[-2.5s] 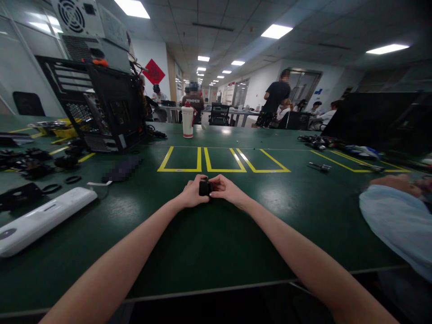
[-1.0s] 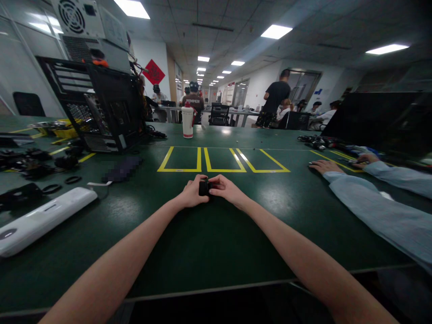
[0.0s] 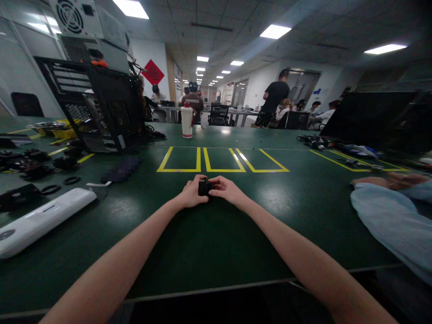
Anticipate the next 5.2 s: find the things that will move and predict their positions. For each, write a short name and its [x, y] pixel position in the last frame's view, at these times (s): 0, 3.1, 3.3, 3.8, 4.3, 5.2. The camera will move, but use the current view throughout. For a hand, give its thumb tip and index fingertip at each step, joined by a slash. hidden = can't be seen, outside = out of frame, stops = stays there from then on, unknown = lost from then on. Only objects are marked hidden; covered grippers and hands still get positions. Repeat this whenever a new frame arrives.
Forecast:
small black device: [204, 187] [116, 269] [188, 204] [207, 183] [204, 188] [203, 188]
left hand: [207, 199]/[206, 178] [131, 284]/[140, 243] [195, 213]/[193, 195] [215, 191]/[210, 176] [211, 199]/[208, 176] [211, 199]/[208, 177]
right hand: [210, 194]/[209, 182] [238, 210]/[233, 204] [214, 194]/[211, 190] [212, 185]/[209, 179] [210, 193]/[209, 183] [210, 190]/[207, 182]

